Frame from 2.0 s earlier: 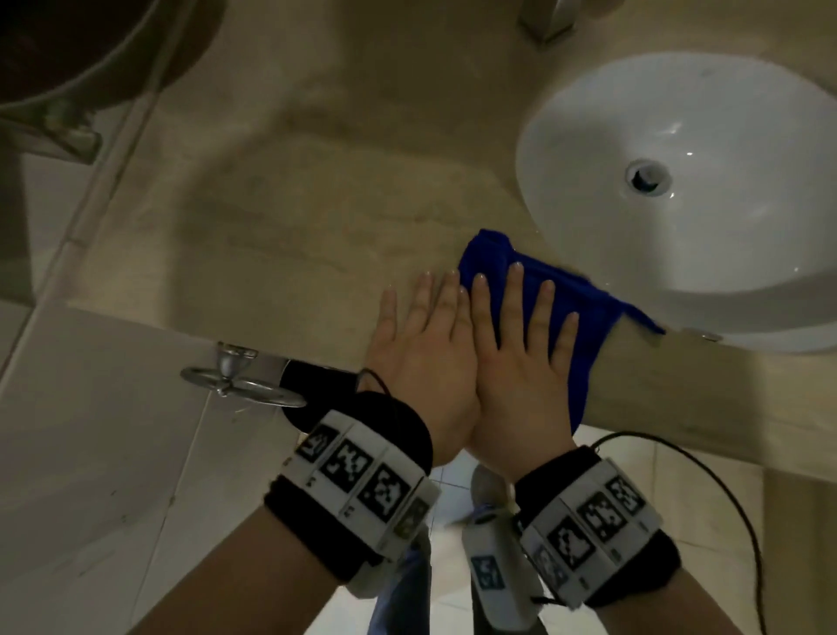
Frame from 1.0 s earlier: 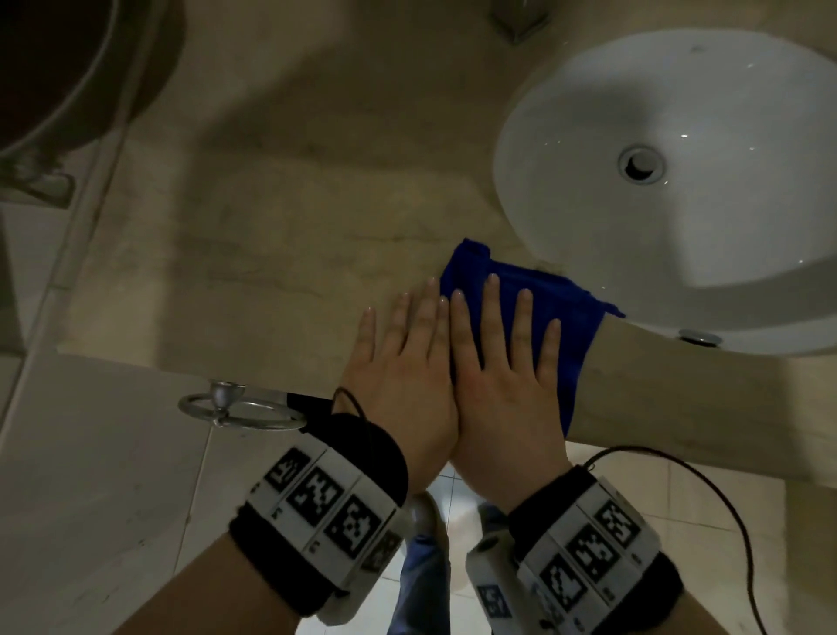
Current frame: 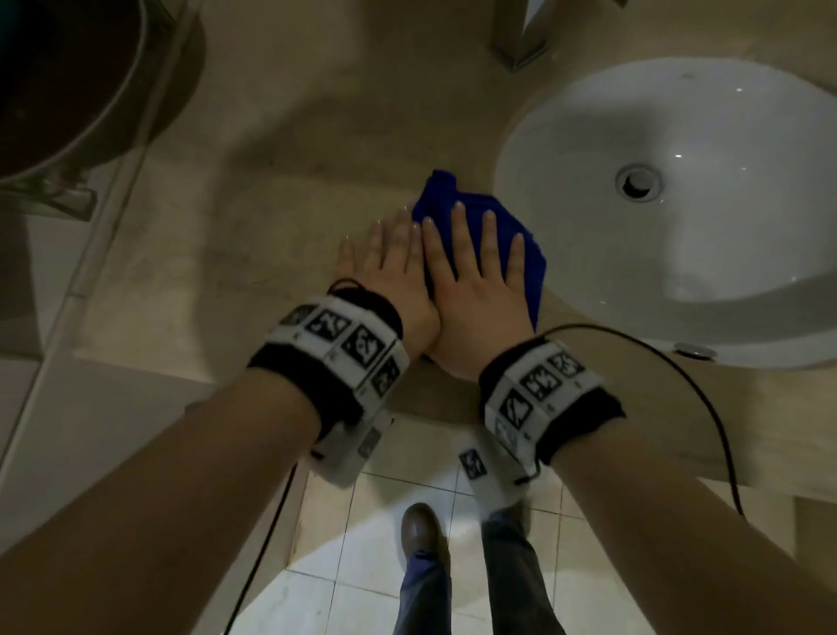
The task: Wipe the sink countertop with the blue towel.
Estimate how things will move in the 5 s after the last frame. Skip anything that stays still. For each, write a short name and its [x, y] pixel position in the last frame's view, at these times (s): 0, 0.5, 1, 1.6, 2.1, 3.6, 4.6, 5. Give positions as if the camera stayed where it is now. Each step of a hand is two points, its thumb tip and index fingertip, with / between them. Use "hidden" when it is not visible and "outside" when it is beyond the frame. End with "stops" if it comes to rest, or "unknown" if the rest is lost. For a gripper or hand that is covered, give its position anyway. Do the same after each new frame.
blue towel: [476, 244] [482, 285] [455, 251] [429, 154] [443, 76] [421, 11] outside outside
left hand: [424, 291]/[412, 221] [460, 347]/[419, 273] [488, 333]/[456, 237] [466, 222]/[447, 136] [471, 132]/[463, 54] [447, 62]/outside [408, 29]/outside [314, 26]/outside
right hand: [398, 321]/[432, 216] [448, 386]/[446, 271] [472, 351]/[490, 246] [436, 255]/[467, 156] [435, 155]/[477, 68] [402, 90]/[445, 9] [377, 54]/[414, 3] [294, 54]/outside

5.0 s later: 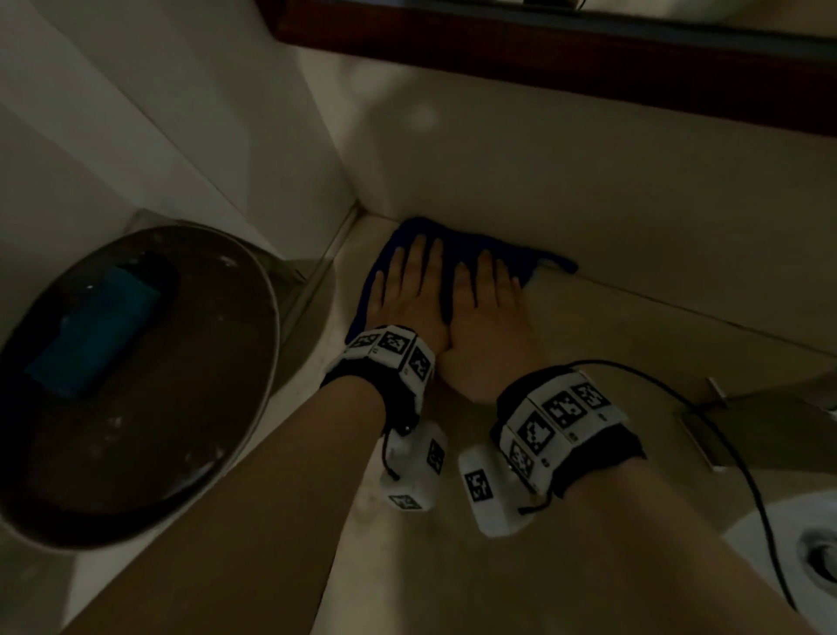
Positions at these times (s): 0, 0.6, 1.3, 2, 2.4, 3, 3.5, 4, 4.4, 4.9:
blue towel: [445, 268] [399, 249] [379, 318] [331, 425] [259, 520] [216, 617] outside outside outside outside
left hand: [452, 297]/[435, 237] [405, 266]/[380, 219] [386, 357]/[351, 293] [356, 456]/[311, 387] [284, 543]/[248, 466] [250, 634]/[209, 551] outside/[245, 620] outside outside outside
right hand: [426, 342]/[465, 254] [389, 322]/[411, 238] [371, 410]/[389, 311] [330, 538]/[343, 421] outside/[270, 519] outside/[227, 622] outside outside outside outside

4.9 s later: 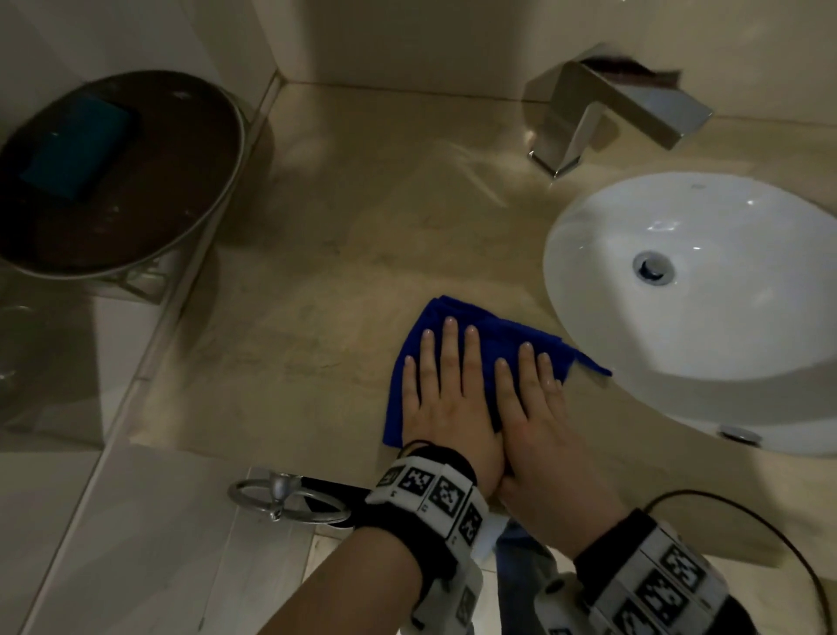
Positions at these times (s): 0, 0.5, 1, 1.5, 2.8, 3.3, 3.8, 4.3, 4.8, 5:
blue towel: [481, 364] [498, 294] [525, 201] [523, 202] [549, 186] [575, 141] [607, 125] [650, 166] [723, 133] [698, 98]
left hand: [489, 395]/[461, 322] [504, 329]/[475, 258] [527, 223]/[502, 173] [566, 217]/[504, 176] [502, 140]/[502, 130] [539, 82]/[532, 71] [579, 106]/[606, 69] [629, 160]/[628, 139] [663, 130]/[668, 94] [651, 110]/[624, 88]
right hand: [472, 447]/[505, 355] [507, 363]/[519, 278] [541, 258]/[543, 189] [553, 260]/[534, 205] [604, 173]/[613, 158] unknown

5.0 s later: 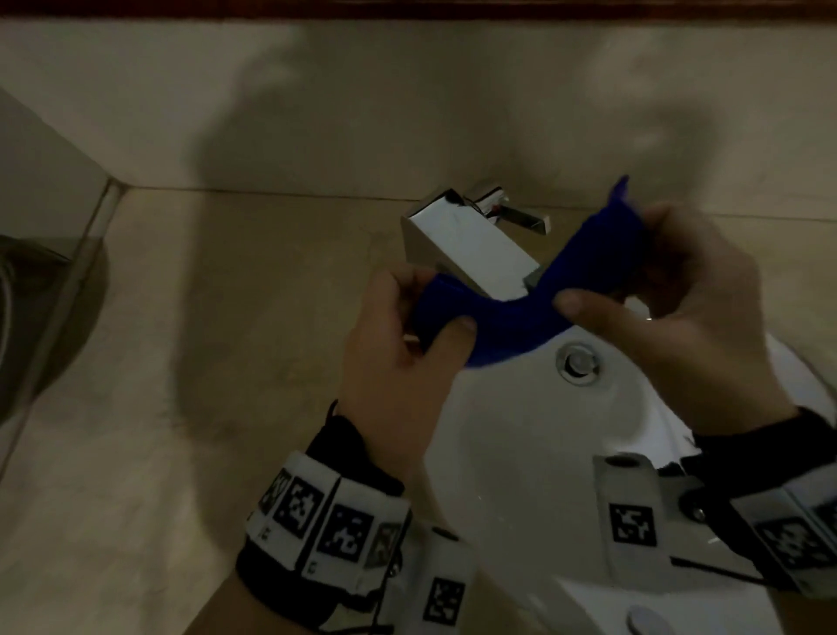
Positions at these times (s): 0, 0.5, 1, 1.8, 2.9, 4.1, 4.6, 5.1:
blue towel: [536, 312] [503, 295] [491, 277] [560, 320] [408, 348] [339, 228] [259, 233] [190, 239]
left hand: [479, 324]/[449, 285] [466, 269]/[446, 276] [418, 199]/[409, 221] [516, 289]/[489, 304] [377, 325]/[361, 281] [372, 258]/[362, 208] [270, 264]/[253, 198] [217, 260]/[174, 212]
right hand: [563, 291]/[593, 230] [493, 271]/[518, 230] [466, 213]/[508, 191] [572, 292]/[585, 278] [491, 374]/[456, 361] [340, 312]/[360, 245] [221, 315]/[258, 239] [210, 307]/[200, 241]

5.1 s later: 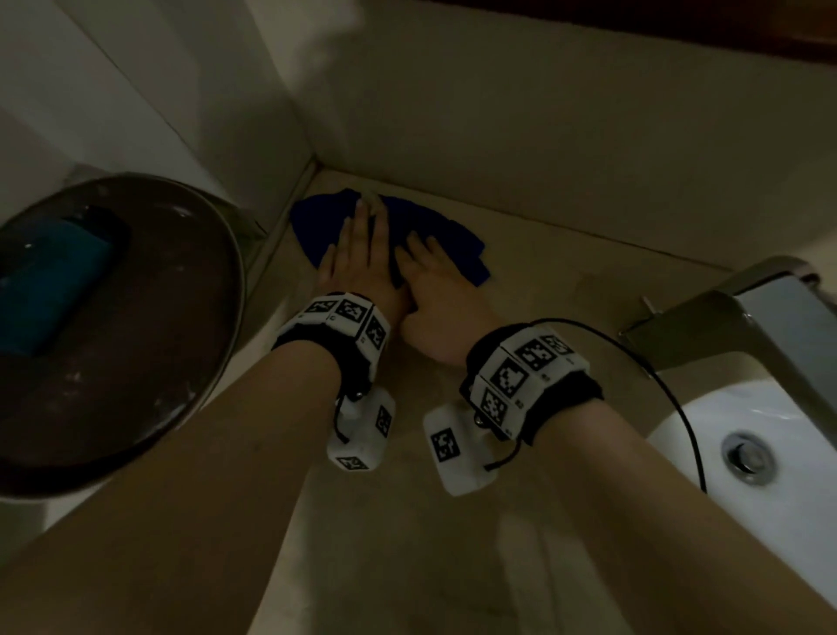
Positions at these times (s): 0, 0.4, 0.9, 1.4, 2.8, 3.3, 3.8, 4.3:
blue towel: [390, 238] [392, 313] [440, 590] outside outside outside outside outside
left hand: [404, 264]/[375, 205] [407, 342]/[374, 269] [437, 532]/[396, 451] [349, 630]/[318, 550] outside outside outside outside
right hand: [402, 317]/[399, 243] [413, 381]/[396, 304] [451, 617]/[423, 508] outside/[332, 622] outside outside outside outside

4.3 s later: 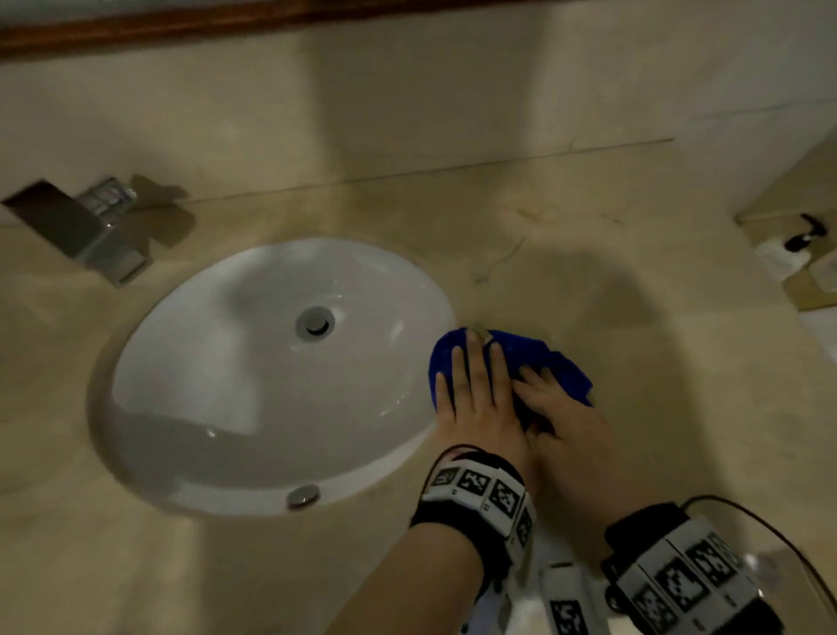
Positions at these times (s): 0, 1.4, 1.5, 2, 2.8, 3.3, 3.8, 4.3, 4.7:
blue towel: [510, 371] [344, 159] [340, 160] [355, 168] [447, 207] [480, 223] [494, 208] hidden hidden
left hand: [526, 403]/[487, 341] [366, 206]/[334, 180] [362, 209]/[330, 181] [375, 224]/[339, 181] [469, 242]/[428, 211] [488, 271]/[455, 228] [62, 278]/[106, 323] unknown
right hand: [528, 422]/[501, 362] [366, 218]/[343, 193] [362, 216]/[339, 193] [382, 214]/[357, 193] [469, 251]/[444, 220] [494, 283]/[474, 254] [312, 264]/[321, 277] outside outside

